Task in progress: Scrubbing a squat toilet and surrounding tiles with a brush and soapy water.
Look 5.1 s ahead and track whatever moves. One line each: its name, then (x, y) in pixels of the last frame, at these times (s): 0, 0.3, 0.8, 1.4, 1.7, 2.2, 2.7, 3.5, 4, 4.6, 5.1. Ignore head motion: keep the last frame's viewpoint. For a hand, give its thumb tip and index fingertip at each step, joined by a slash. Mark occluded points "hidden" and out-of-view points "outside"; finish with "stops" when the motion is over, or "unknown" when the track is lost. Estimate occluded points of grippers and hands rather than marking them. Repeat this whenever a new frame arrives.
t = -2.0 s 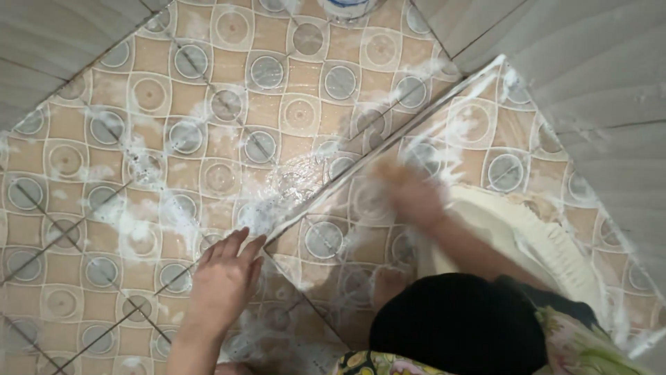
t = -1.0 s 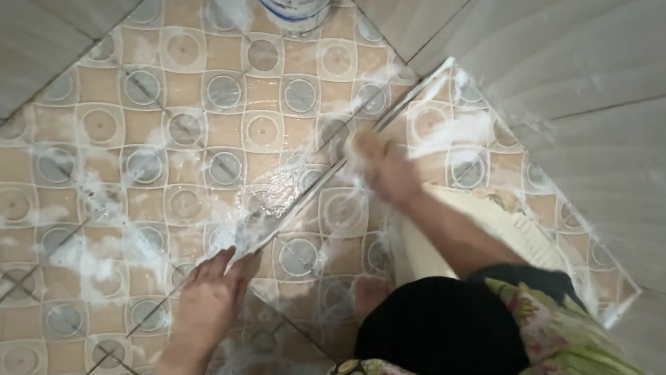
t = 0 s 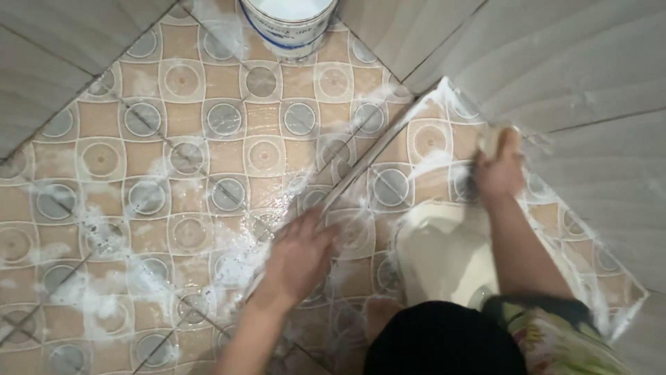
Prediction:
tan oval scrub brush: (501, 144) (358, 152) (359, 186) (369, 180) (382, 166) (375, 162) (331, 220) (348, 281) (389, 286) (408, 316) (412, 370)
left hand: (331, 248)/(335, 226) (371, 223)/(376, 200) (368, 227)/(367, 197) (335, 249)/(335, 225) (296, 243)/(297, 219) (300, 250)/(306, 223) (239, 339)/(246, 307) (315, 306)/(321, 280) (355, 278)/(362, 255) (375, 324)/(388, 303) (392, 348)/(402, 325)
right hand: (479, 150)/(512, 126) (374, 171)/(369, 146) (372, 202)/(366, 173) (369, 200)/(368, 169) (377, 187)/(385, 146) (362, 188)/(375, 150) (325, 250)/(326, 205) (335, 293)/(349, 262) (366, 288)/(397, 264) (381, 318)/(416, 304) (390, 371)/(418, 356)

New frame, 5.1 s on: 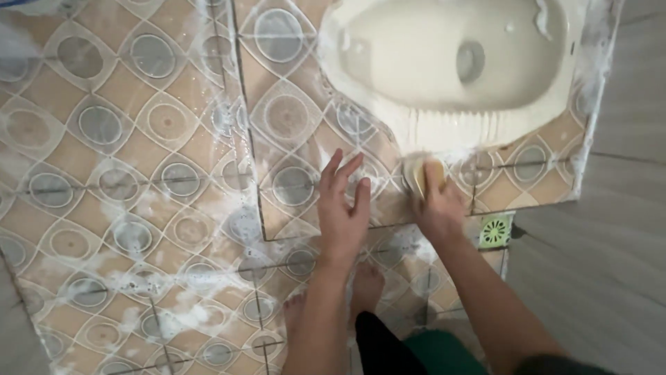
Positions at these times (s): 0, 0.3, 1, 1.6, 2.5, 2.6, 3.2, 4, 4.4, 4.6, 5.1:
tan oval scrub brush: (428, 176) (404, 183) (580, 172) (596, 136) (604, 171) (617, 127) (607, 122) (606, 175) (604, 192) (611, 144) (484, 181)
left hand: (367, 182)/(361, 157) (387, 210)/(381, 187) (463, 221)/(462, 199) (528, 206)/(542, 188) (525, 171)/(540, 151) (519, 166)/(534, 146) (533, 166)/(548, 146) (496, 248)/(510, 230) (498, 261)/(511, 242) (477, 266)/(486, 247) (449, 278)/(455, 257)
right hand: (410, 193)/(425, 161) (410, 183)/(418, 167) (542, 175)/(579, 159) (567, 147)/(599, 129) (579, 172)/(617, 161) (588, 135)/(628, 121) (582, 129)/(611, 108) (579, 176)/(618, 162) (579, 191)/(611, 170) (583, 147)/(616, 134) (488, 192)/(500, 164)

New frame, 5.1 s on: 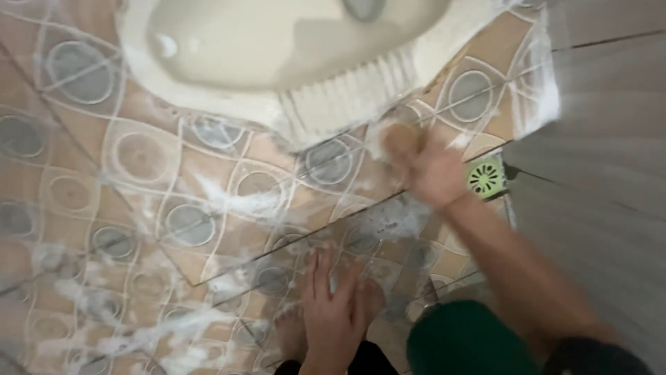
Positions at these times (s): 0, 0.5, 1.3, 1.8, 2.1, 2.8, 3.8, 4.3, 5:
tan oval scrub brush: (400, 143) (333, 163) (379, 94) (250, 112) (166, 224) (90, 137) (24, 114) (48, 198) (187, 254)
left hand: (357, 289)/(356, 262) (336, 305)/(333, 278) (243, 279)/(217, 250) (166, 317)/(135, 283) (97, 356)/(52, 325) outside/(34, 353) (49, 333)/(12, 316) outside outside/(18, 366)
right hand: (409, 153)/(411, 115) (357, 173)/(352, 140) (350, 126)/(377, 75) (236, 165)/(239, 126) (190, 202)/(164, 168) (128, 185)/(87, 152) (65, 171)/(46, 125) (87, 227)/(50, 199) (205, 271)/(182, 248)

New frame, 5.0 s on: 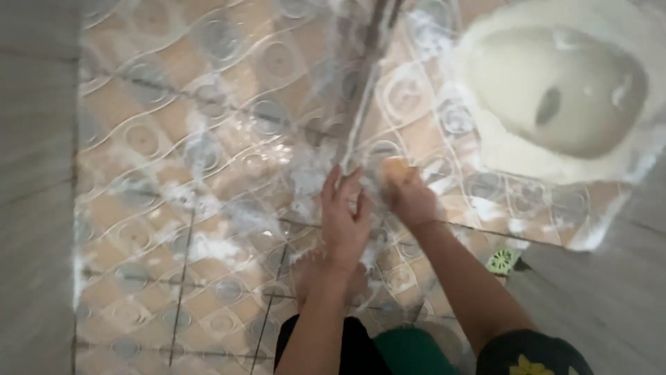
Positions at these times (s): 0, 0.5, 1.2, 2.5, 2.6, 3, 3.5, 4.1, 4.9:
tan oval scrub brush: (393, 172) (365, 170) (468, 214) (542, 166) (545, 174) (478, 71) (447, 134) (484, 185) (604, 245)
left hand: (369, 194)/(362, 170) (416, 212)/(418, 187) (436, 229)/(444, 207) (462, 176)/(478, 158) (457, 159)/(472, 140) (460, 94)/(474, 69) (487, 127)/(507, 108) (499, 174)/(516, 161) (487, 183)/(503, 169)
right hand: (395, 191)/(396, 166) (394, 193)/(387, 180) (441, 217)/(461, 210) (510, 162)/(553, 149) (517, 162)/(559, 157) (461, 95)/(495, 63) (436, 149)/(464, 133) (468, 197)/(489, 172) (582, 234)/(620, 239)

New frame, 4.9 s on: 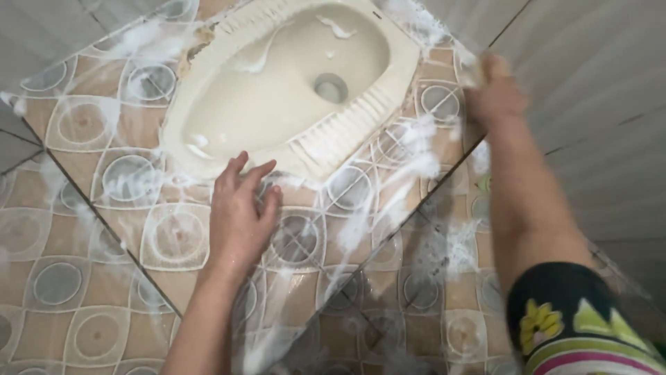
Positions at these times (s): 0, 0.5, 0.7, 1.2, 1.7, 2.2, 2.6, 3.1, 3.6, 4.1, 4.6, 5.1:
tan oval scrub brush: (487, 73) (443, 147) (496, 151) (488, 154) (501, 141) (485, 139) (494, 138) (522, 120) (478, 155) (483, 169) (533, 116) (503, 138)
left hand: (275, 191)/(269, 164) (323, 193)/(320, 167) (337, 219)/(334, 192) (350, 250)/(348, 208) (349, 251)/(348, 207) (343, 251)/(342, 207) (342, 248)/(342, 203) (336, 247)/(336, 202) (342, 241)/(342, 197) (345, 244)/(344, 200) stops
right hand: (462, 92)/(486, 55) (427, 171)/(447, 134) (466, 162)/(508, 148) (482, 160)/(505, 157) (509, 137)/(518, 137) (497, 134)/(503, 139) (502, 131)/(516, 132) (502, 123)/(535, 121) (471, 164)/(484, 143) (474, 178)/(482, 150) (517, 136)/(537, 110) (491, 152)/(505, 123)

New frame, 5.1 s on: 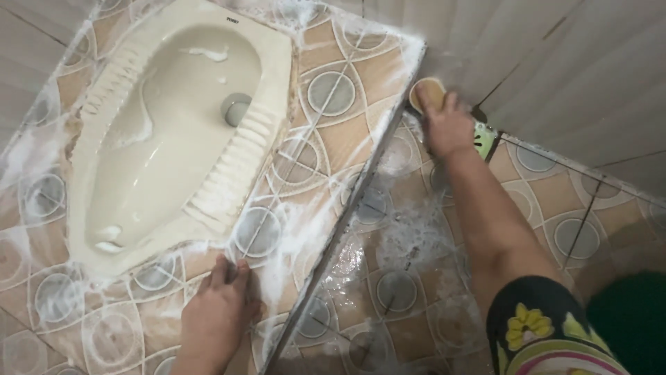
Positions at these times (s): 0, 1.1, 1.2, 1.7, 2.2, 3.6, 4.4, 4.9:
tan oval scrub brush: (428, 97) (419, 150) (413, 147) (390, 184) (368, 227) (351, 266) (315, 342) outside
left hand: (257, 311)/(245, 261) (260, 307)/(246, 261) (259, 311)/(246, 261) (257, 314)/(238, 270) (254, 315)/(236, 271) (260, 317)/(244, 266) (260, 314)/(244, 267) (258, 315)/(239, 268)
right hand: (423, 118)/(422, 80) (409, 182)/(402, 145) (402, 180)/(402, 142) (382, 215)/(381, 176) (366, 259)/(355, 224) (356, 287)/(344, 253) (323, 359)/(305, 341) outside

